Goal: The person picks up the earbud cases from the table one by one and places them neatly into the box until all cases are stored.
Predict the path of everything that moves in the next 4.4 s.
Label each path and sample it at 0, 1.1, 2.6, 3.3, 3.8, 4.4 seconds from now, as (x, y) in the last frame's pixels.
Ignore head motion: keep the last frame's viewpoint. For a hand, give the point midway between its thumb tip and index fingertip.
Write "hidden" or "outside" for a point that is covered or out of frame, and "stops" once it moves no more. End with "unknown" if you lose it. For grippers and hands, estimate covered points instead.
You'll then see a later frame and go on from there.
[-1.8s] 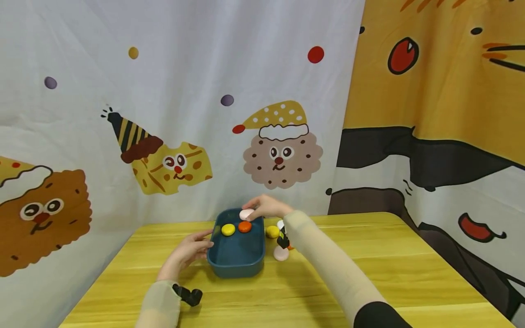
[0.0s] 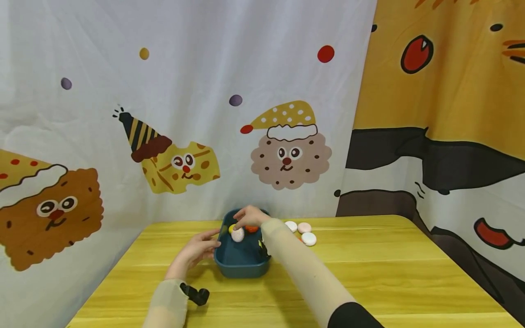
white round earbud case: (308, 239) (308, 239) (308, 238) (308, 238) (311, 228) (310, 209)
right hand: (234, 224) (288, 213) (306, 239) (307, 240) (310, 230) (309, 211)

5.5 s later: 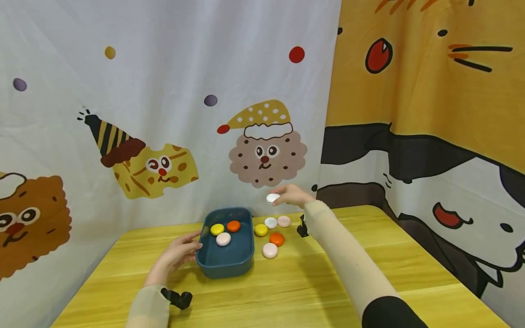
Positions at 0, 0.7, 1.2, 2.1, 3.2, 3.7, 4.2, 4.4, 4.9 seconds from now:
white round earbud case: (273, 198) (256, 204) (251, 208) (244, 216) (241, 241) stops
right hand: (272, 199) (254, 206) (249, 209) (242, 219) (244, 220) (267, 214) (281, 216) stops

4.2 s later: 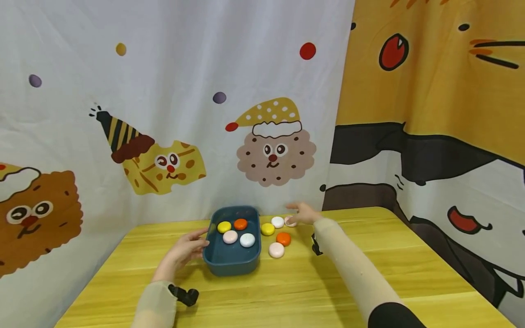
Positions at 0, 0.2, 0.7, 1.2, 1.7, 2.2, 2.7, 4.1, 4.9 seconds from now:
pale pink round earbud case: (290, 221) (290, 221) (290, 221) (289, 220) (288, 220) (290, 219) (293, 210) (289, 200) (280, 198)
right hand: (288, 216) (290, 216) (290, 218) (289, 221) (288, 223) (290, 222) (293, 212) (288, 201) (278, 199)

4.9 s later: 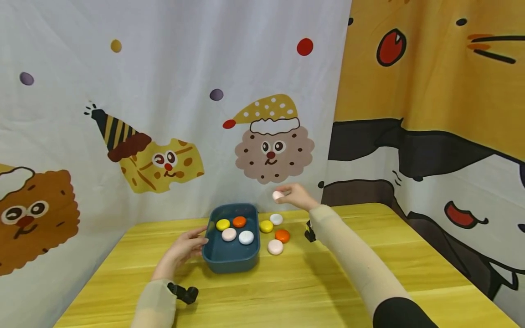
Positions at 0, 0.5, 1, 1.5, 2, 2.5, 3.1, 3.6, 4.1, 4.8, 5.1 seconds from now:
pale pink round earbud case: (278, 195) (274, 192) (267, 191) (260, 195) (255, 201) (249, 207) (247, 213) (248, 226) stops
right hand: (277, 197) (272, 193) (265, 193) (260, 196) (253, 203) (247, 208) (245, 214) (251, 212) (258, 210) (277, 220) (279, 228)

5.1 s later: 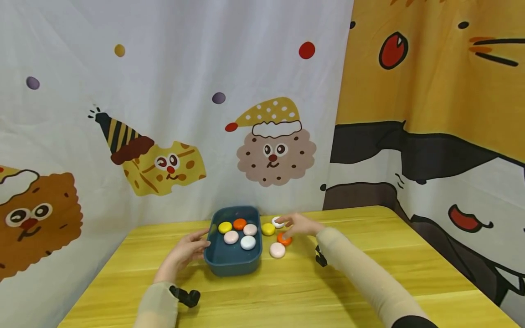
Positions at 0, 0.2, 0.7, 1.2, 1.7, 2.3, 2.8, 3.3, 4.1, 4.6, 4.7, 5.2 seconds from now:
orange round earbud case: (284, 239) (284, 239) (284, 238) (284, 238) (285, 231) (286, 215) (283, 210) (278, 208) (268, 208) (257, 209) (254, 210) (243, 215)
right hand: (281, 231) (281, 235) (283, 242) (284, 242) (286, 234) (285, 218) (283, 212) (279, 211) (267, 209) (256, 212) (254, 212) (241, 218)

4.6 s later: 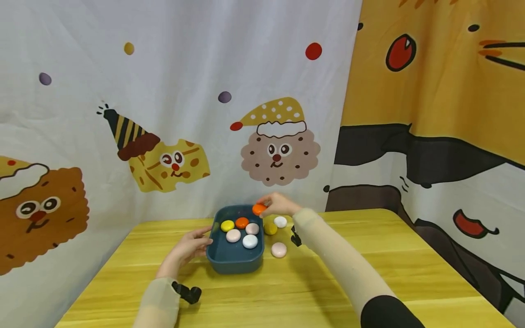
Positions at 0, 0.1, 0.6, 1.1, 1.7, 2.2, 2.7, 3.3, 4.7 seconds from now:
orange round earbud case: (259, 209) (257, 209) (246, 214) (237, 219) (229, 230) (225, 246) stops
right hand: (258, 211) (256, 212) (244, 217) (234, 222) (228, 232) (226, 231) (246, 212) (274, 230) (278, 250)

